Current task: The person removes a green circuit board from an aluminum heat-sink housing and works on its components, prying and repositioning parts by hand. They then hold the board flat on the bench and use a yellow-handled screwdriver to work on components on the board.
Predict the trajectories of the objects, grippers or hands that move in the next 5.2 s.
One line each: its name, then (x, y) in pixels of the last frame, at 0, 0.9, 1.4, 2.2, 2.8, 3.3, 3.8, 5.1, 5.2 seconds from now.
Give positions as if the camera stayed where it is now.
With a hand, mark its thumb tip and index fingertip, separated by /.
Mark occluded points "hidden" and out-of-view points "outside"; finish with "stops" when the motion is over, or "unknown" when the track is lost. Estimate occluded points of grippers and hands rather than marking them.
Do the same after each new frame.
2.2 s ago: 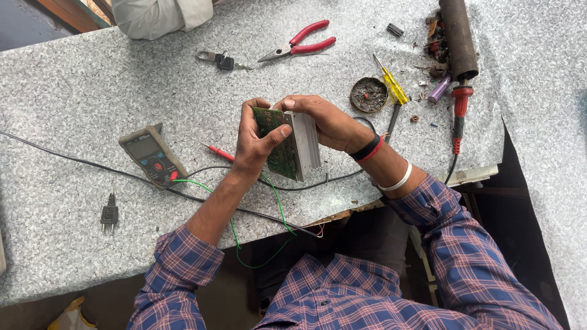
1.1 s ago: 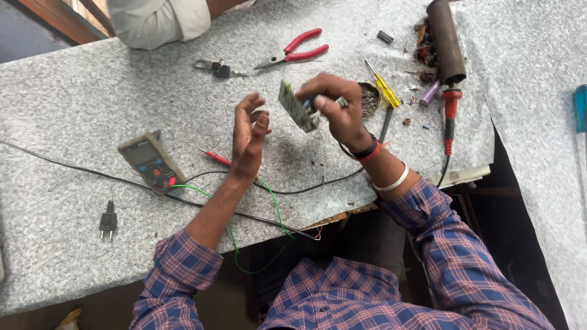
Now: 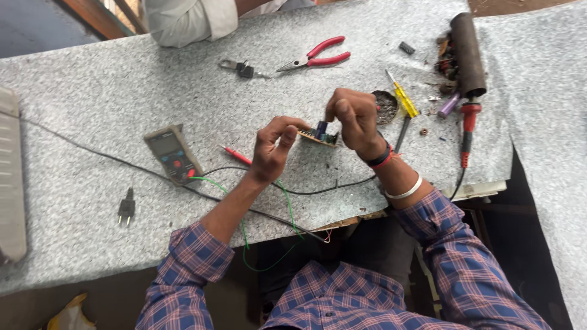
green circuit board with aluminum heat sink: (321, 134) (329, 147) (323, 150) (324, 144) (319, 151) (322, 148) (327, 123) (297, 126) (296, 126)
left hand: (295, 129)/(306, 128) (303, 149)/(310, 145) (296, 150)/(305, 148) (298, 141)/(306, 143) (291, 144)/(301, 149) (295, 137)/(306, 146) (338, 149)/(314, 99) (311, 141)/(279, 96) (310, 141)/(278, 96)
right hand: (341, 100)/(332, 118) (352, 105)/(347, 129) (339, 103)/(342, 131) (343, 100)/(343, 126) (341, 102)/(337, 131) (341, 96)/(339, 126) (348, 99)/(354, 115) (345, 141)/(319, 133) (348, 144)/(321, 135)

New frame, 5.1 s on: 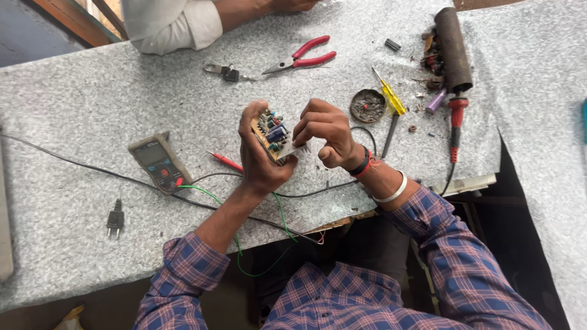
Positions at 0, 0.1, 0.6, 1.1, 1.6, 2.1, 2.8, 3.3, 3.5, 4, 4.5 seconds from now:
green circuit board with aluminum heat sink: (274, 137) (273, 137) (281, 144) (290, 145) (301, 148) (300, 152) (303, 142) (298, 142) (295, 136) (294, 115) (296, 128)
left hand: (292, 150)/(254, 106) (291, 150)/(253, 106) (301, 156)/(266, 116) (306, 156)/(270, 112) (311, 158)/(287, 118) (315, 161)/(288, 126) (319, 154)/(292, 123) (313, 157)/(281, 122) (300, 158)/(277, 114) (301, 140)/(280, 104) (295, 143)/(267, 110)
right hand: (323, 153)/(299, 143) (326, 156)/(301, 145) (293, 138)/(288, 127) (289, 151)/(288, 138) (292, 133)/(298, 135) (294, 136)/(294, 135) (300, 131)/(298, 130) (299, 134)/(296, 129) (299, 132)/(299, 124) (295, 131)/(303, 118) (296, 135)/(300, 77)

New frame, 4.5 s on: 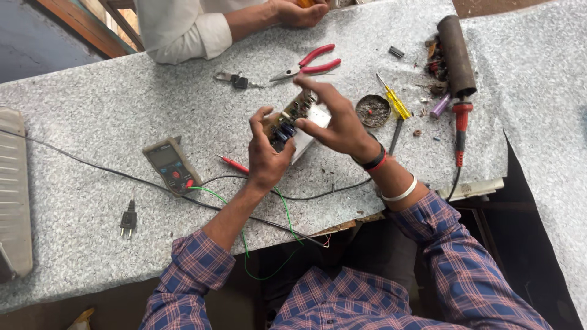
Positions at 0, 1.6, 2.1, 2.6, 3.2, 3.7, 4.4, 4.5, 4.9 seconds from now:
green circuit board with aluminum heat sink: (296, 124) (296, 132) (322, 147) (347, 166) (306, 159) (305, 149) (278, 161) (279, 160) (288, 151)
left hand: (296, 139)/(269, 107) (283, 127)/(271, 122) (306, 147)/(293, 137) (333, 165)/(319, 156) (293, 156)/(278, 146) (292, 148)/(278, 140) (280, 154)/(265, 145) (283, 153)/(267, 144) (291, 152)/(275, 138)
right hand: (295, 129)/(299, 73) (308, 110)/(313, 108) unknown

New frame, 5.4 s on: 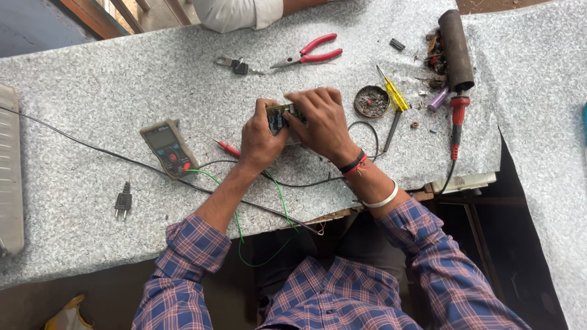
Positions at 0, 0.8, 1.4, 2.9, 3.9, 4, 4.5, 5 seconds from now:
green circuit board with aluminum heat sink: (292, 119) (279, 142) (289, 141) (288, 120) (287, 100) (287, 99) (285, 102) (302, 99)
left hand: (293, 121)/(276, 104) (273, 136)/(262, 129) (276, 134)/(264, 130) (274, 119)/(266, 110) (274, 111)/(271, 93) (273, 109)/(265, 83) (288, 121)/(247, 68) (306, 121)/(271, 65)
right hand: (283, 116)/(289, 91) (286, 121)/(291, 118) (301, 112)/(290, 122) (299, 93)/(285, 98) (318, 79)/(301, 72) (312, 88)/(299, 71) (307, 102)/(296, 62) (326, 104)/(317, 53)

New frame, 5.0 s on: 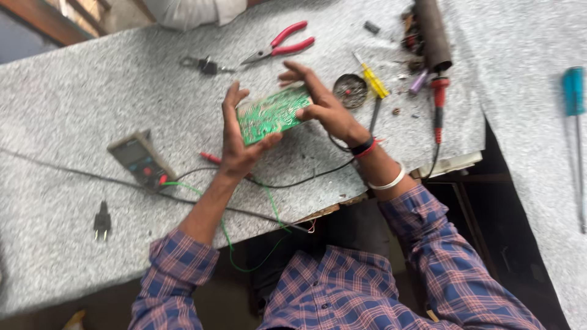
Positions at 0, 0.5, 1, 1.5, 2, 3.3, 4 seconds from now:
green circuit board with aluminum heat sink: (274, 115) (256, 105) (255, 105) (259, 102) (264, 103) (268, 111) (272, 109)
left hand: (281, 138)/(236, 81) (267, 133)/(216, 78) (265, 134)/(228, 85) (271, 131)/(246, 89) (276, 131)/(254, 88) (277, 138)/(259, 97) (276, 139)/(264, 97)
right hand: (300, 118)/(286, 63) (278, 113)/(267, 57) (267, 94)/(266, 60) (272, 96)/(262, 82) (278, 97)/(269, 84) (278, 95)/(277, 90) (278, 92)/(280, 86)

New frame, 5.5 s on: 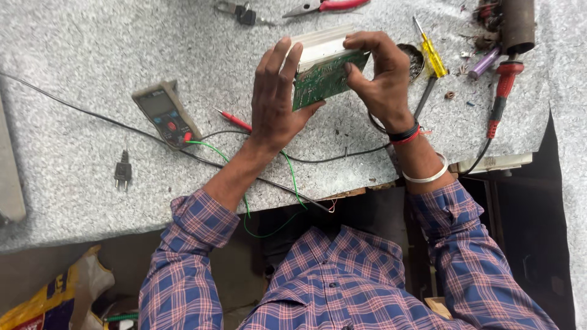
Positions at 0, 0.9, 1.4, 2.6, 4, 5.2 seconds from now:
green circuit board with aluminum heat sink: (328, 69) (320, 52) (326, 63) (352, 63) (339, 81) (328, 87)
left hand: (323, 104)/(297, 50) (317, 86)/(278, 39) (314, 99)/(285, 49) (317, 98)/(317, 93) (333, 123)/(317, 125) (302, 86)/(299, 101)
right hand: (348, 67)/(350, 45) (341, 59)/(348, 44) (348, 77)/(356, 63) (362, 81)/outside (371, 88)/(358, 31) (341, 82)/(349, 45)

